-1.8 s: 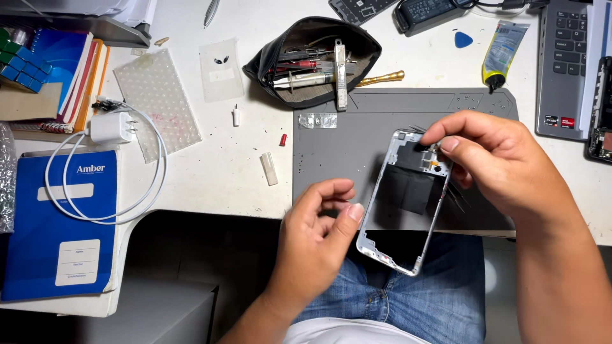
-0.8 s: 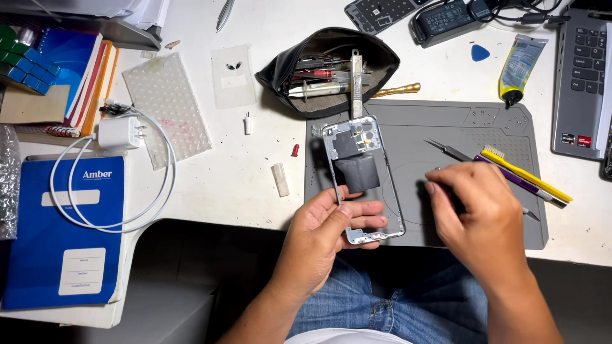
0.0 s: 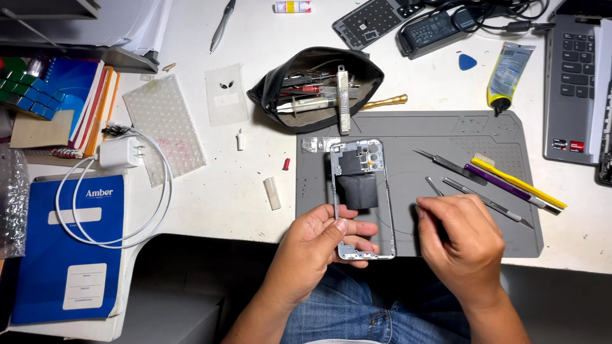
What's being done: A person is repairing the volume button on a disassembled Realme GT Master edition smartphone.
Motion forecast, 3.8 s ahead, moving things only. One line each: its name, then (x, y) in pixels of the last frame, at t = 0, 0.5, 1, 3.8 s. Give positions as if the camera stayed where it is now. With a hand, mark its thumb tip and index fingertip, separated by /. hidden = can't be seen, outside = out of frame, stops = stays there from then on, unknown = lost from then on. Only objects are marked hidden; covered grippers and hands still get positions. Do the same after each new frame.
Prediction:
silver phone midframe: (362, 199) (362, 200) (363, 201) (345, 188)
black smartphone body with exposed battery: (606, 143) (606, 143) (606, 143) outside
left hand: (347, 219)/(356, 220) (349, 220)/(357, 218) (348, 220)/(352, 214) (331, 211)/(334, 199)
right hand: (424, 203)/(420, 204) (427, 204)/(424, 203) outside outside

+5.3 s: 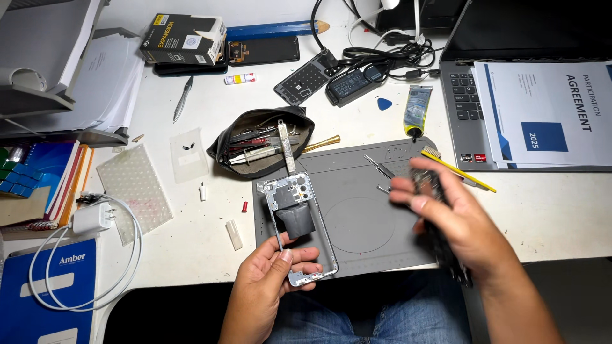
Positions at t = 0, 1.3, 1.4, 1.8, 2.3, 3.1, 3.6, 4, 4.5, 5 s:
silver phone midframe: (299, 229) (326, 227) (326, 227) (331, 227) (335, 229) (347, 225) (344, 228) stops
black smartphone body with exposed battery: (441, 226) (421, 225) (424, 224) (433, 222) (426, 208) (405, 211) (395, 200) (390, 198) (377, 194) (359, 193)
left hand: (289, 251)/(296, 240) (317, 248)/(324, 241) (316, 247)/(323, 240) (321, 248)/(329, 241) (327, 248)/(335, 241) (342, 249)/(346, 238) (341, 253)/(345, 243) (310, 251)/(312, 239) (295, 213)/(292, 215) (295, 216)/(292, 225)
right hand: (413, 201)/(407, 164) (440, 177)/(386, 186) (444, 176)/(389, 185) (457, 175)/(404, 172) (459, 181)/(402, 183) (384, 241)/(390, 196) (382, 234)/(381, 182) (384, 231)/(376, 181) (382, 223)/(363, 171) (388, 216)/(340, 176)

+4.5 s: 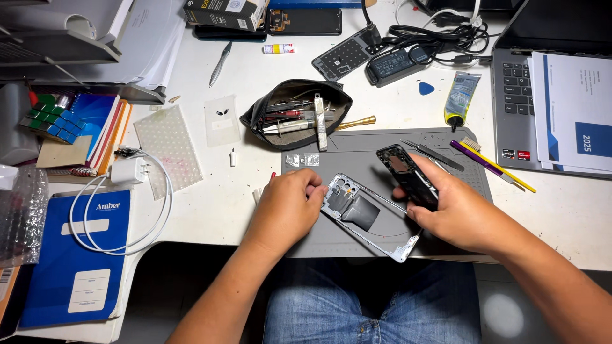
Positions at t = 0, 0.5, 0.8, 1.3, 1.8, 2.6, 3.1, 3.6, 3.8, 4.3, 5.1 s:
silver phone midframe: (370, 217) (371, 214) (372, 214) (382, 214) (390, 207) stops
black smartphone body with exposed battery: (409, 180) (391, 177) (394, 176) (477, 176) (497, 176) (499, 207) (475, 210) (477, 207) stops
left hand: (323, 190)/(319, 192) (322, 193)/(318, 201) (320, 195)/(319, 204) (327, 200)/(324, 209) (337, 201)/(336, 208) (362, 226)/(366, 218) (356, 221)/(370, 218) (353, 224)/(366, 226) (356, 229)/(367, 224) (358, 227)/(364, 227) (346, 229)/(358, 234)
right hand: (411, 209)/(397, 155) (419, 204)/(374, 157) (420, 205)/(378, 155) (507, 163)/(450, 165) (537, 165)/(474, 154) (501, 228)/(475, 202) (479, 226)/(462, 187) (482, 223)/(463, 186) (483, 223)/(463, 193) (482, 222)/(463, 189) (482, 218)/(462, 186)

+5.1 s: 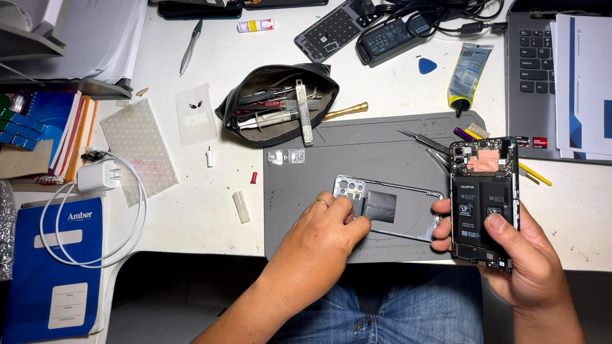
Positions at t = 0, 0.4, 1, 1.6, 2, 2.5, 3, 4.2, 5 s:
black smartphone body with exposed battery: (484, 204) (484, 203) (484, 204) (504, 198) (502, 196) (499, 190) (464, 198) (583, 114) (583, 114)
left hand: (337, 231)/(350, 238) (335, 231)/(348, 237) (327, 225)/(348, 216) (344, 229)/(346, 226) (346, 231)/(356, 229) (338, 232)/(349, 238) (338, 232)/(348, 235) (330, 233)/(345, 230) (336, 229)/(344, 194)
right hand: (491, 220)/(468, 180) (490, 219)/(465, 186) (522, 211)/(459, 187) (526, 222)/(504, 171) (515, 219)/(523, 173) (510, 225)/(529, 179) (463, 228)/(493, 169) unknown

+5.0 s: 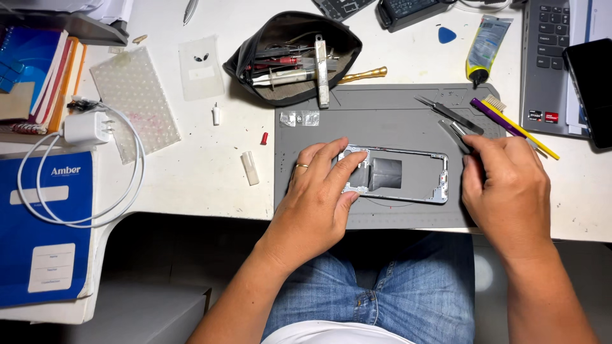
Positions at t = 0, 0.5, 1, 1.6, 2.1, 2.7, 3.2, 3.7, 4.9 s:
dark metal fine-tip tweezers: (451, 116) (451, 116) (451, 116) (447, 105) (497, 88) (481, 190) (415, 228) (411, 229) (439, 201)
left hand: (350, 193)/(362, 157) (337, 180)/(347, 155) (311, 177)/(325, 152) (318, 174)/(317, 153) (346, 188)/(356, 149) (352, 193)/(362, 152) (350, 193)/(363, 155) (350, 193)/(356, 160) (359, 195)/(363, 192)
right hand: (474, 160)/(467, 138) (526, 139)/(520, 128) (442, 112)/(444, 102) (438, 110)/(440, 105) (506, 86)/(501, 64) (456, 198)/(444, 164) (388, 222)/(396, 213) (383, 222)/(391, 211) (415, 209)/(435, 188)

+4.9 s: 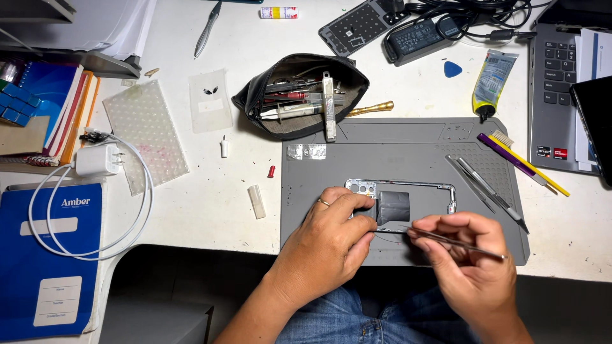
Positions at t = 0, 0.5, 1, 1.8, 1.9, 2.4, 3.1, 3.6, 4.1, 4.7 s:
dark metal fine-tip tweezers: (449, 242) (429, 239) (426, 238) (472, 227) (472, 227) (477, 236) (478, 248) (481, 246) (477, 230) (470, 224)
tiny volume button piece: hidden hidden hidden (403, 218) (402, 219) (406, 222) (410, 234) (411, 236) (424, 223) (422, 219)
left hand: (368, 232)/(372, 229) (367, 231)/(372, 230) (366, 231)/(372, 231) (394, 206)/(413, 229) (394, 208)/(410, 229) (398, 215)/(398, 230) (405, 226)/(396, 242) (406, 224)/(399, 243) (373, 216)/(372, 220) (356, 205)/(356, 206)
right hand: (424, 245)/(445, 226) (406, 241)/(413, 231) (404, 241)/(409, 233) (440, 229)/(458, 218) (440, 229)/(457, 220) (444, 236)/(461, 227) (442, 245)/(450, 237) (446, 245)/(453, 238) (450, 231)/(453, 225) (445, 224)/(445, 220)

